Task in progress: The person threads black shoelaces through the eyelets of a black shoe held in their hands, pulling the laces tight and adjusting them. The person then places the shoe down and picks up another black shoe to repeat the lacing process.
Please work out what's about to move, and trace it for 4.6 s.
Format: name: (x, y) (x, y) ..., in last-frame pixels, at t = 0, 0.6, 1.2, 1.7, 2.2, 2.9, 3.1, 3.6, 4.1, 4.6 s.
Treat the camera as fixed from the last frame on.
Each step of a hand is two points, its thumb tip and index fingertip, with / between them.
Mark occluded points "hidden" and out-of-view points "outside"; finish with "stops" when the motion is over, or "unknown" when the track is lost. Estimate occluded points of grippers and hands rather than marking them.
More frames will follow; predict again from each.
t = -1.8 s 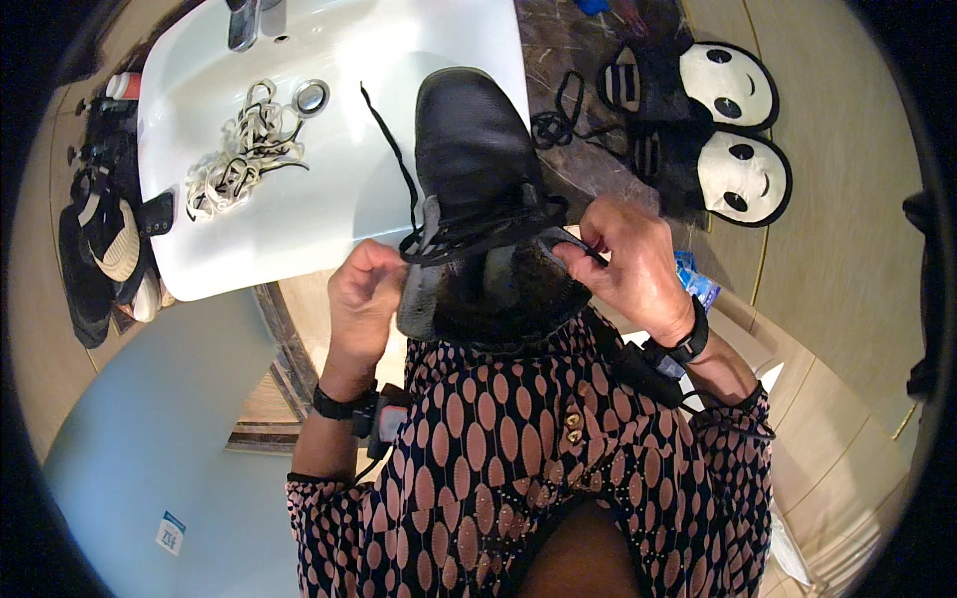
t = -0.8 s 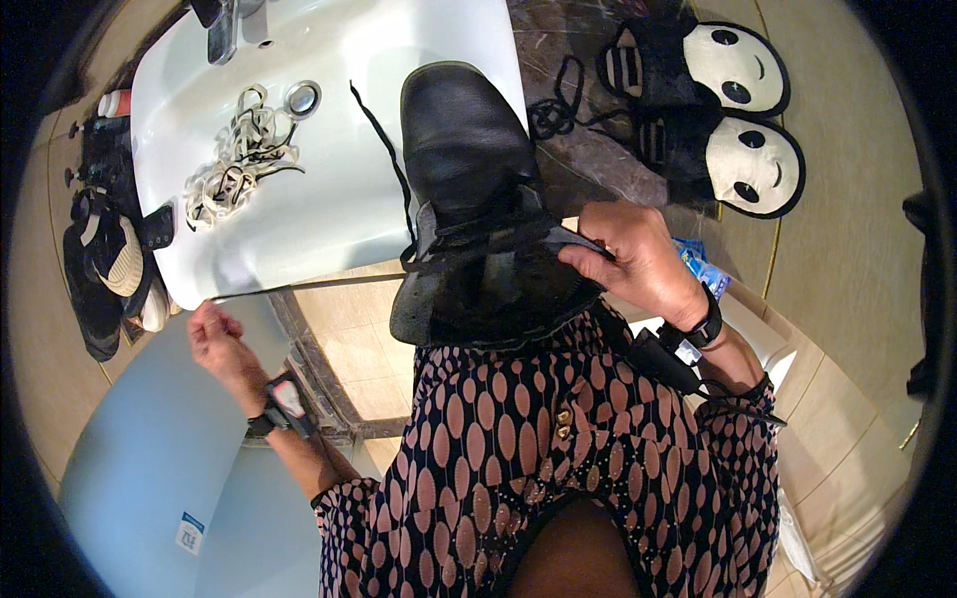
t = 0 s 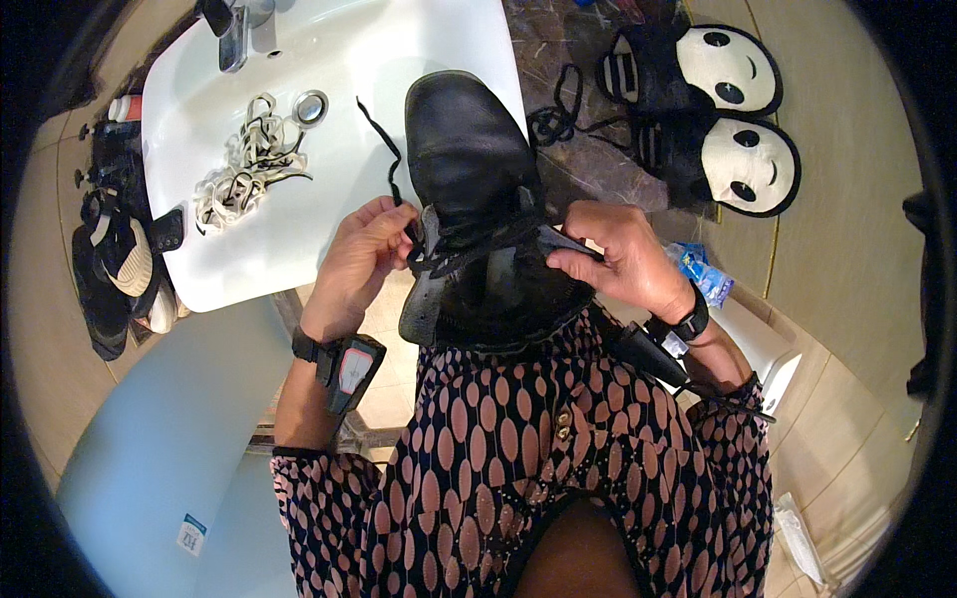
black shoelace: (441, 251) (408, 249) (427, 249) (419, 249) (420, 246) (413, 246) (456, 238) (457, 239) (472, 244) (473, 253)
left hand: (399, 196)/(408, 213) (84, 221)/(91, 196) (538, 287)/(543, 285) (534, 252)/(526, 261) (535, 256)/(524, 264) (527, 264)/(506, 267) (394, 332)/(368, 345) (439, 311)/(419, 272) (427, 305)/(429, 303) (426, 292)/(410, 267)
right hand: (553, 262)/(588, 244) (549, 262)/(560, 239) (571, 254)/(548, 234) (582, 265)/(550, 228) (568, 272)/(547, 237) (552, 226)/(550, 229) (565, 233)/(567, 232) (562, 232)/(557, 229) (728, 147)/(695, 150) (716, 221)/(707, 219)

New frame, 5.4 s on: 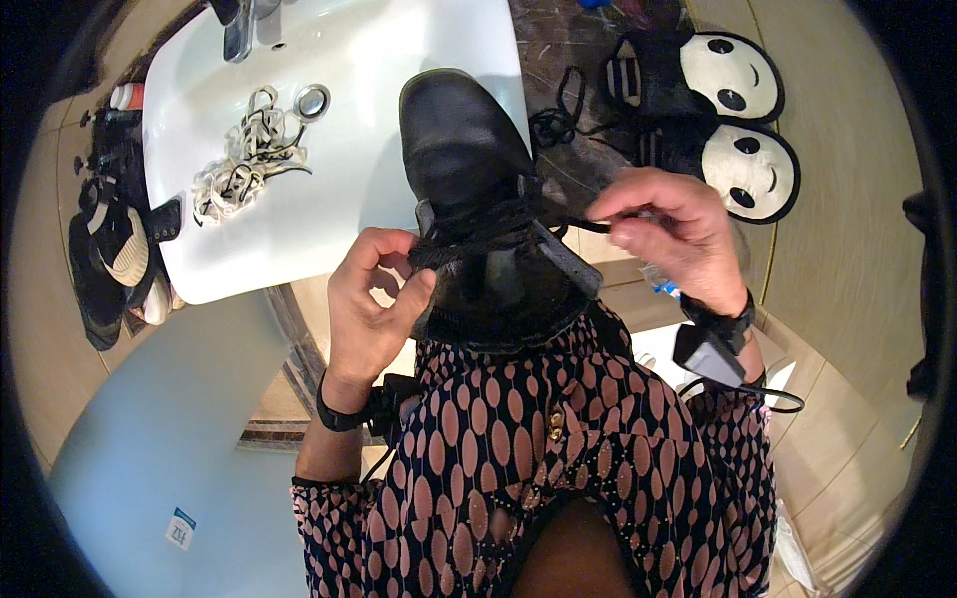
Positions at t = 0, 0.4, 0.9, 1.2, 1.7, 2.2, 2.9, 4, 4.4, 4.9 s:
black shoelace: (486, 236) (464, 231) (460, 229) (460, 241) (471, 268) (481, 251) (520, 240) (430, 235) (432, 224) (469, 246)
left hand: (428, 273)/(416, 247) (420, 240)/(413, 233) (429, 243)/(417, 224) (431, 254)/(418, 234) (411, 252)/(404, 246) (408, 276)/(412, 258) (432, 313)/(423, 294) (400, 307)/(412, 270) (413, 302)/(419, 278) (402, 281)/(409, 282)
right hand: (608, 230)/(602, 213) (509, 232)/(514, 214) (507, 251)/(521, 232) (508, 253)/(521, 246) (553, 302)/(573, 296) (609, 231)/(588, 203) (820, 310)/(812, 295) (448, 273)/(453, 272) (443, 289)/(441, 276) (523, 275)/(570, 232)

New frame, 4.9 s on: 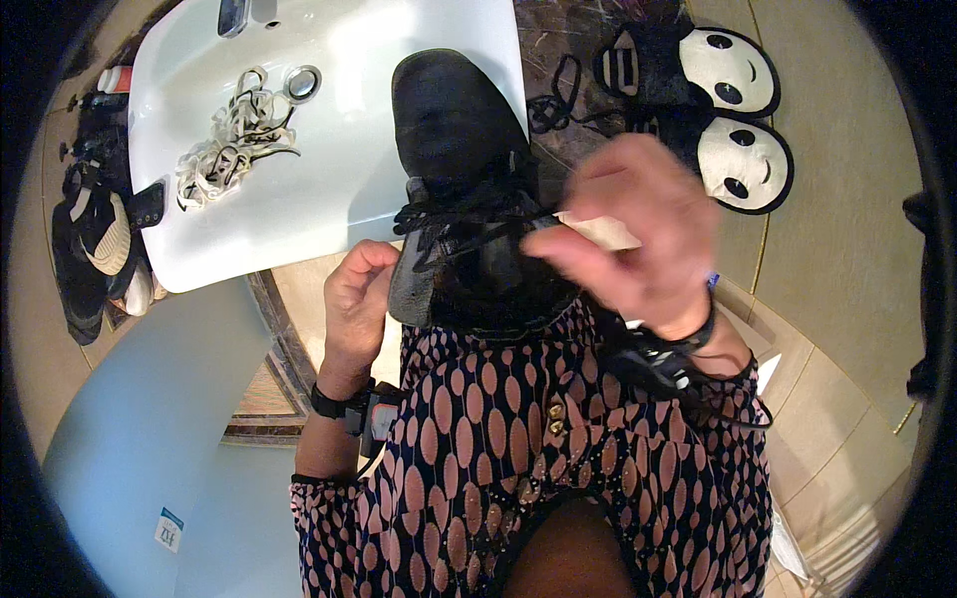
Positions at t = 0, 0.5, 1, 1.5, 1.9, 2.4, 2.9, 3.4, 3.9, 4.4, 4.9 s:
black leather ankle shoe: (470, 197) (472, 197) (476, 196) (484, 192) (483, 193) (489, 192) (475, 195) (490, 197) (494, 162) (486, 180) (487, 177)
black shoelace: (464, 229) (461, 229) (466, 238) (468, 229) (465, 232) (462, 238) (420, 239) (480, 216) (529, 225) (507, 222) (424, 207)
left hand: (394, 264)/(401, 264) (306, 273)/(323, 278) (378, 254)/(384, 248) (415, 228)/(422, 244) (415, 281)/(416, 256) (411, 262)/(417, 241) (160, 214)/(169, 193) (344, 287)/(346, 183) (500, 229)/(517, 192) (506, 253)/(502, 241) (541, 233)/(533, 230)
right hand: (527, 254)/(576, 211) (576, 252)/(599, 244) (574, 250)/(598, 241) (574, 250)/(590, 238) (576, 247)/(591, 230) (582, 247)/(595, 231) (564, 247)/(568, 219) (568, 251)/(577, 195) (543, 238)/(554, 229) (577, 220)/(577, 184) (576, 202)/(557, 197)

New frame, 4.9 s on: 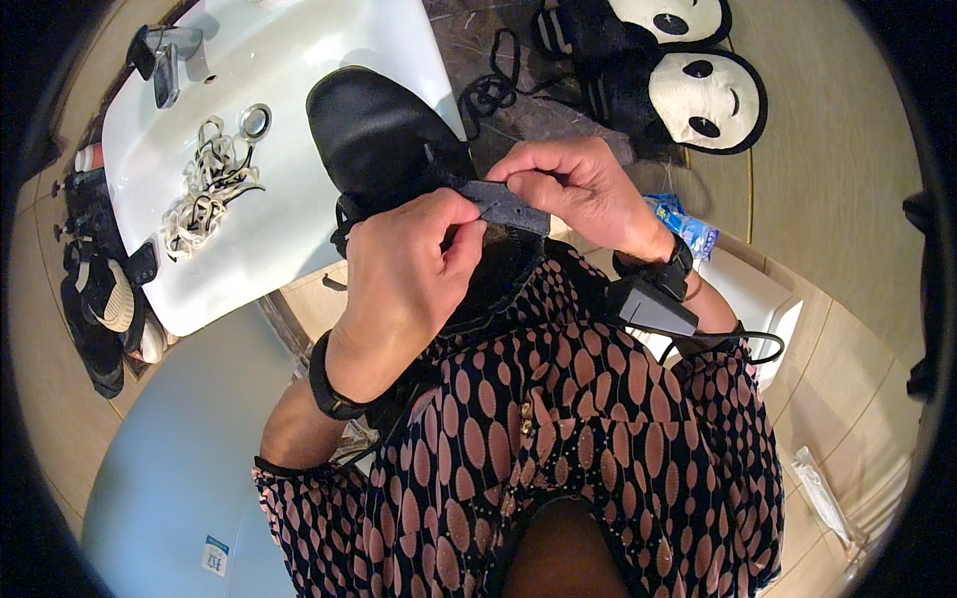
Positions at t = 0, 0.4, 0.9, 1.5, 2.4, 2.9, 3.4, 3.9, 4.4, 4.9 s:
black leather ankle shoe: (411, 179) (409, 178) (409, 177) (406, 185) (409, 200) (415, 198) (409, 199) (402, 197) (376, 141) (426, 162)
black shoelace: (351, 224) (347, 226) (349, 225) (351, 229) (409, 226) (419, 222) (417, 225) (399, 219) (352, 160) (337, 228)
left hand: (475, 222)/(466, 222) (476, 217)/(464, 223) (472, 211)/(464, 215) (482, 218)/(469, 217) (403, 307)/(380, 314) (387, 296)/(387, 315) (385, 303)/(369, 292) (387, 304)/(389, 303) (362, 268)/(358, 234) (325, 294)/(308, 260)
right hand: (509, 182)/(489, 181) (501, 184)/(484, 183) (510, 186)/(491, 187) (493, 193)/(485, 192) (507, 208)/(493, 202) (580, 146)/(570, 154) (556, 144)/(535, 124) (506, 238)/(516, 226) (484, 183)/(503, 174) (527, 142)/(498, 90)

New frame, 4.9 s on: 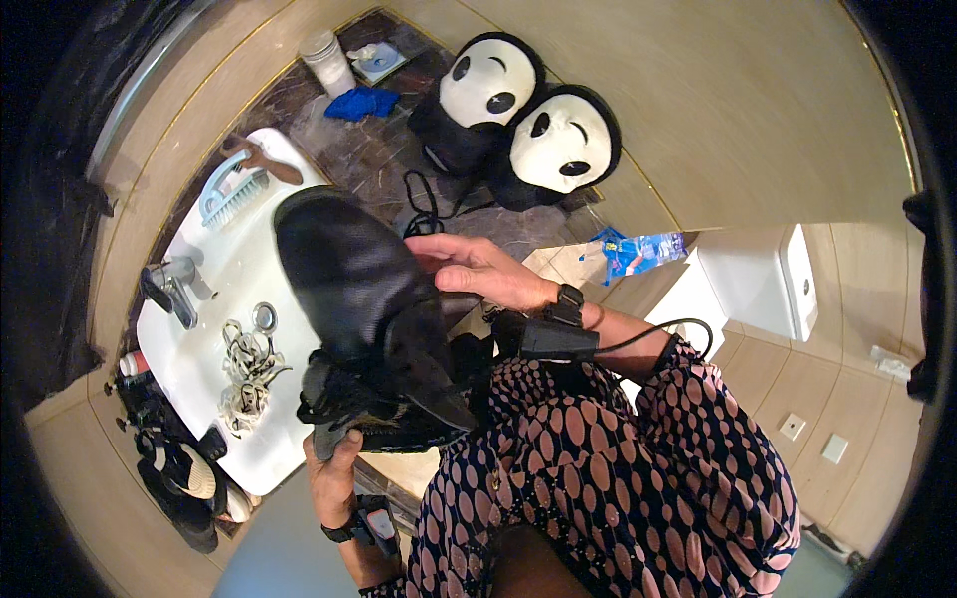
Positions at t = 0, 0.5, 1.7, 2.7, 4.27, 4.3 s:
black leather ankle shoe: (381, 321) (517, 296) (593, 285) (414, 156) (359, 88) (359, 85)
black shoelace: (341, 389) (475, 333) (555, 308) (380, 262) (310, 121) (311, 121)
left hand: (353, 435)/(336, 415) (434, 384)/(439, 353) (420, 145)/(418, 156) (340, 160)/(324, 74) (351, 31)/(323, 5) (350, 27)/(323, 5)
right hand: (434, 279)/(406, 244) (570, 309)/(553, 231) (637, 276)/(632, 252) (449, 156)/(438, 114) (365, 66)/(388, 44) (365, 64)/(388, 41)

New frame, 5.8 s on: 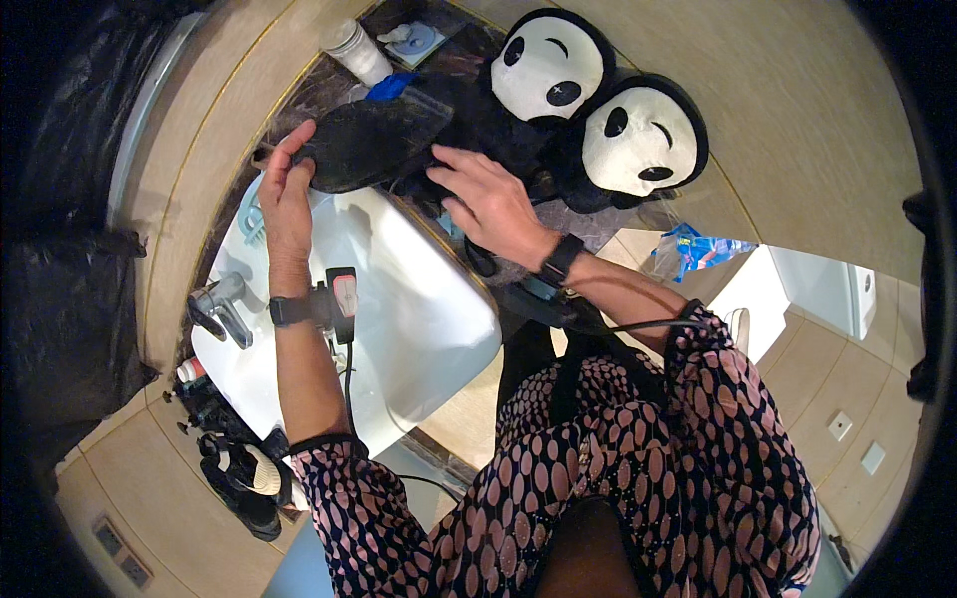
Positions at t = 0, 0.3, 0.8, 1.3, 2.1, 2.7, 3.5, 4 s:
black leather ankle shoe: (374, 142) (369, 147) (371, 151) (355, 167) stops
black shoelace: (478, 257) (478, 257) (478, 257) (471, 235) (482, 232) (400, 398) (352, 402) (340, 339)
black leather ankle shoe: (239, 501) (239, 501) (239, 501) (239, 501) (239, 501) (239, 501) (245, 481) (231, 503)
left hand: (307, 160)/(310, 128) (323, 148)/(302, 128) (317, 155)/(295, 139) (387, 298)/(376, 275) (384, 394)/(368, 384) (391, 389)/(391, 383) (259, 502)/(270, 499) (226, 522)/(231, 516)
right hand: (451, 202)/(435, 174) (518, 241)/(512, 233) (532, 249)/(526, 241) (500, 252)/(482, 242) (498, 201)/(501, 196) (436, 364)/(434, 374) (339, 378)/(359, 364) (342, 291)/(334, 280)

